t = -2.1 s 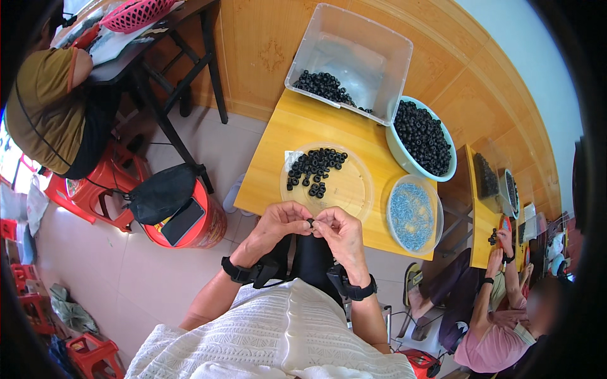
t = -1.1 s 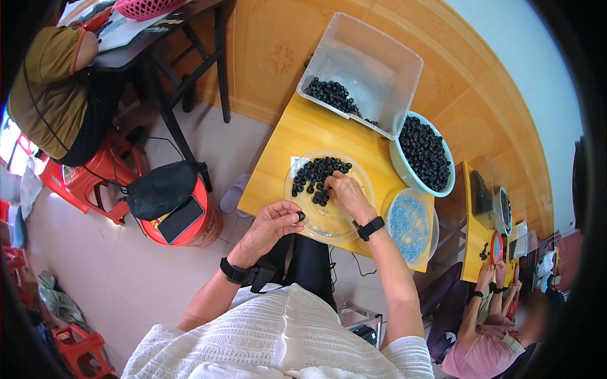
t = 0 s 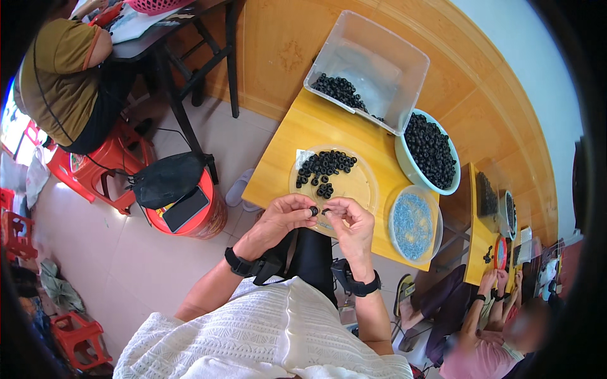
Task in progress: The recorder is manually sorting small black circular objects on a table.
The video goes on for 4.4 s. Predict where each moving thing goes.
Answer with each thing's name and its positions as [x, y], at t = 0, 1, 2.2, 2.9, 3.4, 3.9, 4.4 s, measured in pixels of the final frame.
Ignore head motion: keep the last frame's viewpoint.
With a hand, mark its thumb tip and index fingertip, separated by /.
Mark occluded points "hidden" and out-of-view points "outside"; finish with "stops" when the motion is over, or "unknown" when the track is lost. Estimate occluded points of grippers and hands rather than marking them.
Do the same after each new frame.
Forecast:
small black ring: [314, 210] [318, 209] [325, 205] [329, 210] hidden hidden hidden
small black ring: hidden hidden hidden hidden hidden [348, 174] [333, 201]
left hand: [308, 211]/[313, 204] [315, 210]/[316, 205] [320, 206]/[324, 212] [322, 212]/[327, 213] [313, 205]/[314, 201] [310, 208]/[311, 205] [317, 207]/[320, 197]
right hand: [328, 213]/[329, 201] [330, 210]/[330, 201] [325, 211]/[330, 204] [332, 215]/[335, 210] [399, 171]/[399, 161] [350, 177]/[346, 169] [335, 207]/[334, 197]

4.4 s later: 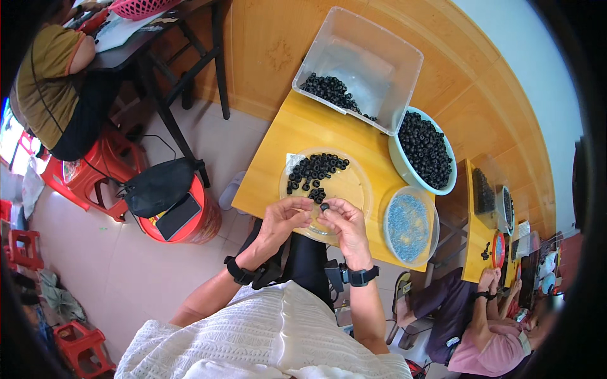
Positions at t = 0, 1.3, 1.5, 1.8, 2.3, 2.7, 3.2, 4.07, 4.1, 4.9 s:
small black ring: [324, 207] [296, 212] [296, 214] [300, 215] [304, 220] [298, 216] [288, 211] [303, 216] stops
left hand: [308, 214]/[311, 203] [289, 208]/[299, 205] [289, 211]/[297, 207] [293, 212]/[299, 209] [298, 217]/[303, 213] [291, 214]/[298, 210] [281, 210]/[288, 205] [298, 218]/[301, 209] stops
right hand: [326, 212]/[325, 202] [340, 205]/[338, 197] [340, 199]/[340, 197] [316, 216]/[311, 212] [310, 223]/[312, 219] [317, 211]/[317, 207] [333, 176]/[330, 171] [314, 217]/[312, 209] [314, 217]/[312, 210] [315, 212]/[316, 211]

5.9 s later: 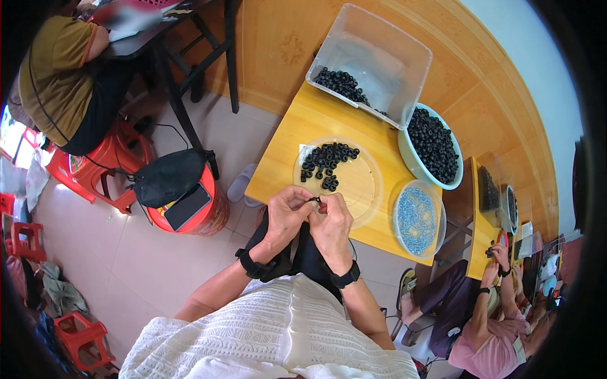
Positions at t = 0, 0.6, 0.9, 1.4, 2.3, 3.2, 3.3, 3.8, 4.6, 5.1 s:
small black ring: [316, 200] [317, 201] [323, 204] [322, 225] hidden hidden hidden hidden hidden hidden
small black ring: [318, 201] [319, 202] [325, 204] [324, 225] hidden hidden hidden hidden hidden hidden
small black ring: hidden hidden hidden hidden hidden [331, 187] [331, 188] [322, 205] hidden hidden
left hand: [314, 202]/[311, 197] [313, 204]/[310, 198] [315, 201]/[320, 200] [318, 221]/[323, 226] [312, 213]/[316, 214] [300, 208]/[307, 208] [299, 208]/[306, 207] [304, 209]/[309, 207] [301, 214]/[303, 211] [300, 213]/[302, 209]
right hand: [316, 207]/[322, 201] [316, 205]/[322, 199] [323, 208]/[330, 200] [323, 228]/[329, 224] [385, 205]/[386, 197] [332, 193]/[333, 185] [332, 193]/[334, 185] [326, 210]/[329, 196] [342, 206]/[348, 203] [341, 207]/[344, 202]

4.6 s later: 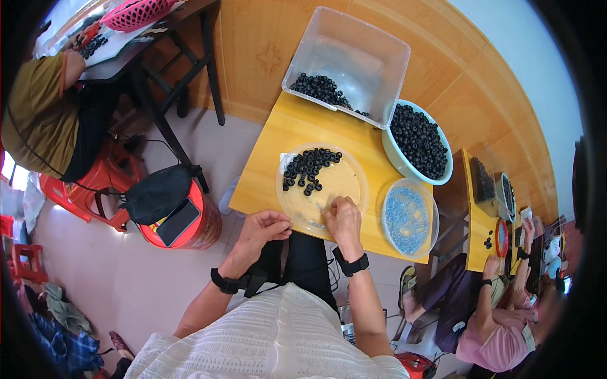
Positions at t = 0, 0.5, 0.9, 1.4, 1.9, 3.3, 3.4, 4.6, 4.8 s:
small black ring: hidden hidden hidden [296, 224] [294, 224] [282, 218] [282, 218] [292, 216] [292, 218]
small black ring: hidden hidden hidden hidden hidden [314, 181] [314, 181] [295, 217] [294, 218]
right hand: [329, 212]/[334, 208] [328, 213]/[330, 207] [331, 213]/[331, 209] [305, 226]/[302, 222] [302, 230]/[302, 224] [319, 183]/[315, 178] [319, 183]/[315, 178] [304, 217]/[300, 210] [301, 218]/[299, 217]

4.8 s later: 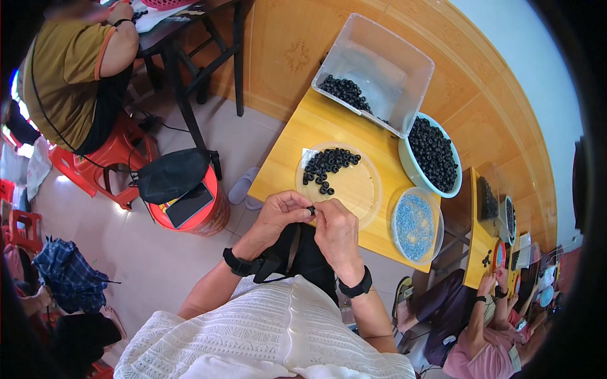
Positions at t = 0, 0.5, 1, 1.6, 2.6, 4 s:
small black ring: [311, 210] [318, 208] [324, 205] [327, 219] hidden hidden
small black ring: [313, 210] [321, 208] [326, 207] [327, 220] hidden hidden
left hand: [308, 213]/[310, 205] [317, 211]/[317, 206] [319, 206]/[321, 202] [323, 216]/[324, 226] [313, 209]/[316, 212] [324, 200]/[327, 197]
right hand: [321, 211]/[319, 210] [326, 208]/[329, 204] [322, 214]/[329, 204] [327, 225]/[335, 219] [377, 199]/[378, 192] [341, 200]/[338, 202]

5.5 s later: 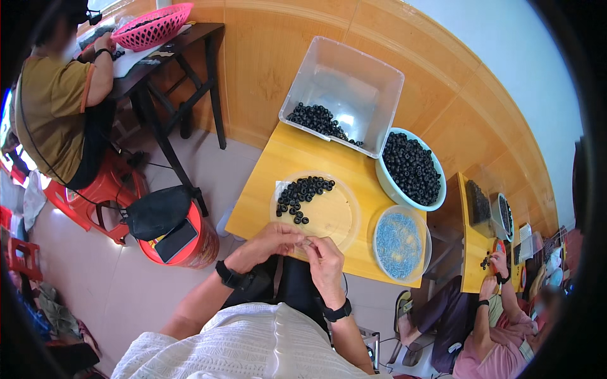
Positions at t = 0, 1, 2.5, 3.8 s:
small black ring: hidden hidden [295, 245] [275, 232]
left hand: [301, 237]/[302, 238] [303, 222]/[305, 220] [295, 249]/[297, 242] [272, 236]/[273, 228]
right hand: [307, 247]/[309, 239] [319, 249]/[320, 246] [301, 247]/[302, 245] [312, 215]/[305, 211]

